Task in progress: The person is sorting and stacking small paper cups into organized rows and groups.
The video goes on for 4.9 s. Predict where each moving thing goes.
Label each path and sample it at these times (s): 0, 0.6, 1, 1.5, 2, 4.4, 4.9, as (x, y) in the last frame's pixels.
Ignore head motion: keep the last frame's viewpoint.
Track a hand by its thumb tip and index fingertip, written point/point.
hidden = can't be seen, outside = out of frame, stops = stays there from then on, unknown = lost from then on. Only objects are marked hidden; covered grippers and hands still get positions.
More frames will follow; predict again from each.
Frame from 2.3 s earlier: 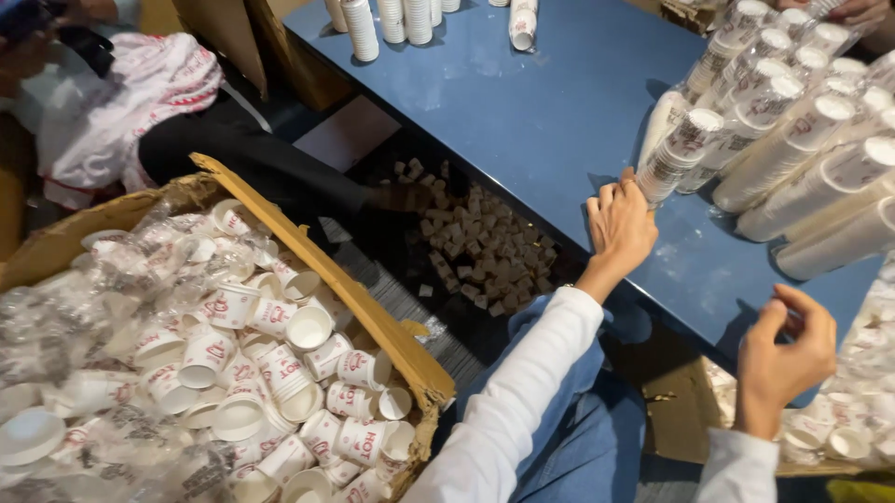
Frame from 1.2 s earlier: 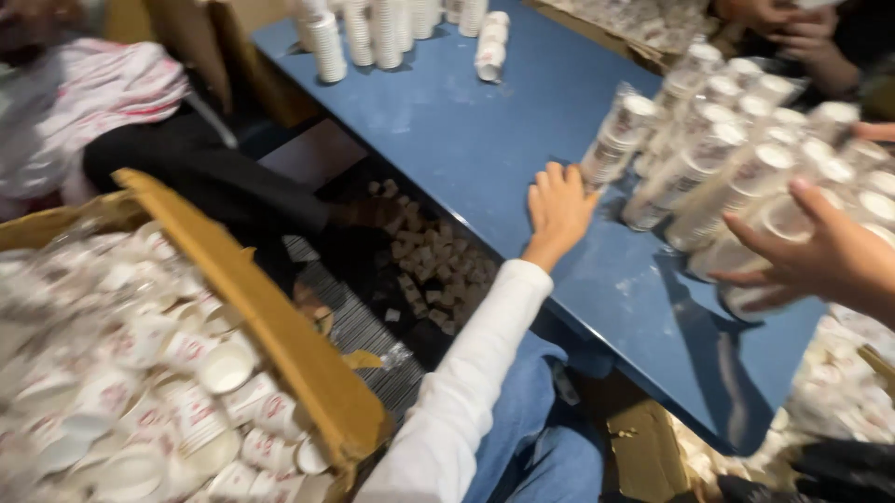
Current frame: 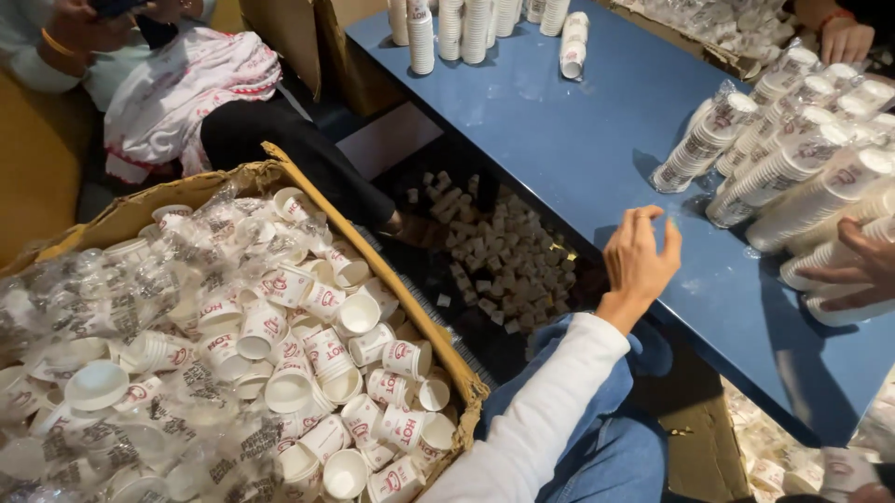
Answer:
small white paper cup: (843, 469) (757, 286) (786, 316) (774, 283) (765, 295) (801, 320) (801, 320)
left hand: (675, 227)/(662, 215) (770, 305)/(745, 268) (744, 310)/(733, 269) (738, 316)/(733, 281) (737, 311)/(745, 260) (771, 340)/(743, 302) (773, 344)/(748, 304)
right hand: (873, 244)/(837, 271) (772, 311)/(760, 310) (755, 313)/(794, 299) (750, 286)/(785, 274) (739, 305)/(775, 294) unknown

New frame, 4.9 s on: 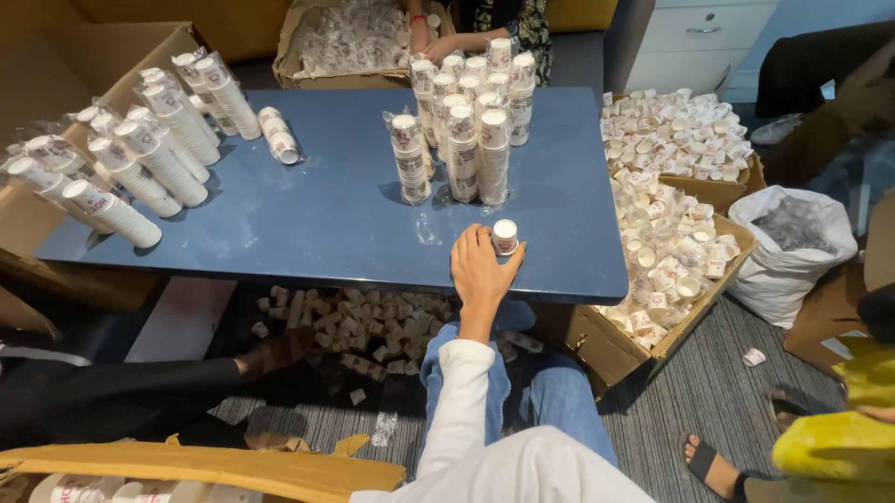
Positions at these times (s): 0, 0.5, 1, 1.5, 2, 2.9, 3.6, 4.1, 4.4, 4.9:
handful of printed paper cups: hidden hidden outside (282, 416) (420, 182) (429, 222) stops
short stack of printed paper cups: hidden hidden hidden hidden hidden (527, 172) (567, 189) (536, 200) (489, 201) (486, 201)
left hand: (521, 246)/(489, 232) (521, 246)/(488, 232) (502, 246)/(469, 234) (525, 240)/(486, 220) (516, 227)/(490, 207) (525, 241)/(486, 225) (539, 234)/(494, 196) (530, 235)/(501, 205) (506, 221)/(471, 203) (500, 216)/(473, 204)

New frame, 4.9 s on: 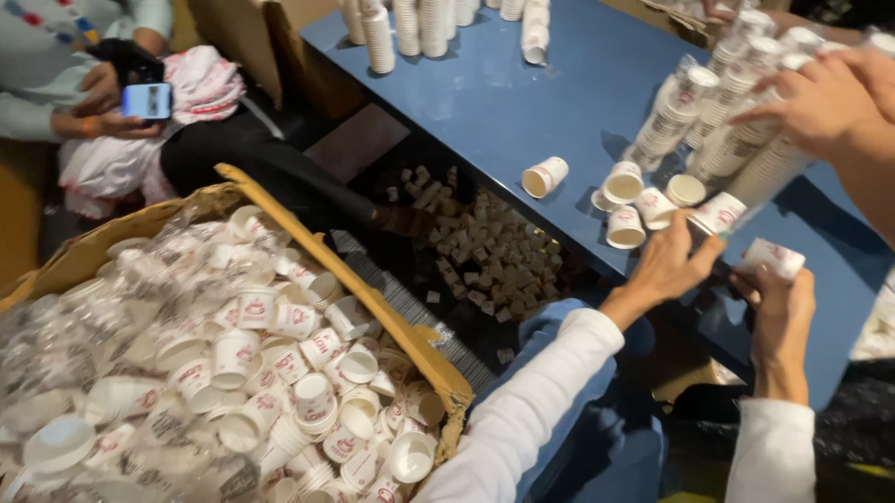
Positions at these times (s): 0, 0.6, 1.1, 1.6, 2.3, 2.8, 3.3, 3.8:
short stack of printed paper cups: (717, 215) (707, 223) (739, 232) (732, 228) (743, 252) (723, 257) (716, 256) (717, 267)
white paper cup with red print: (625, 228) (625, 228) (625, 228) (625, 228) (625, 228) (652, 220) (679, 212) (733, 240)
left hand: (721, 240)/(696, 209) (710, 245)/(695, 209) (727, 257)/(715, 214) (730, 257)/(717, 214) (720, 275)/(705, 239) (657, 241)/(643, 199) (681, 237)/(667, 197) (721, 259)/(707, 224)
right hand: (765, 267)/(767, 257) (697, 272)/(730, 252) (741, 262)/(743, 236) (791, 259)/(790, 245) (735, 249)/(754, 249) (697, 254)/(725, 253) (691, 257)/(724, 244) (695, 264)/(751, 229)

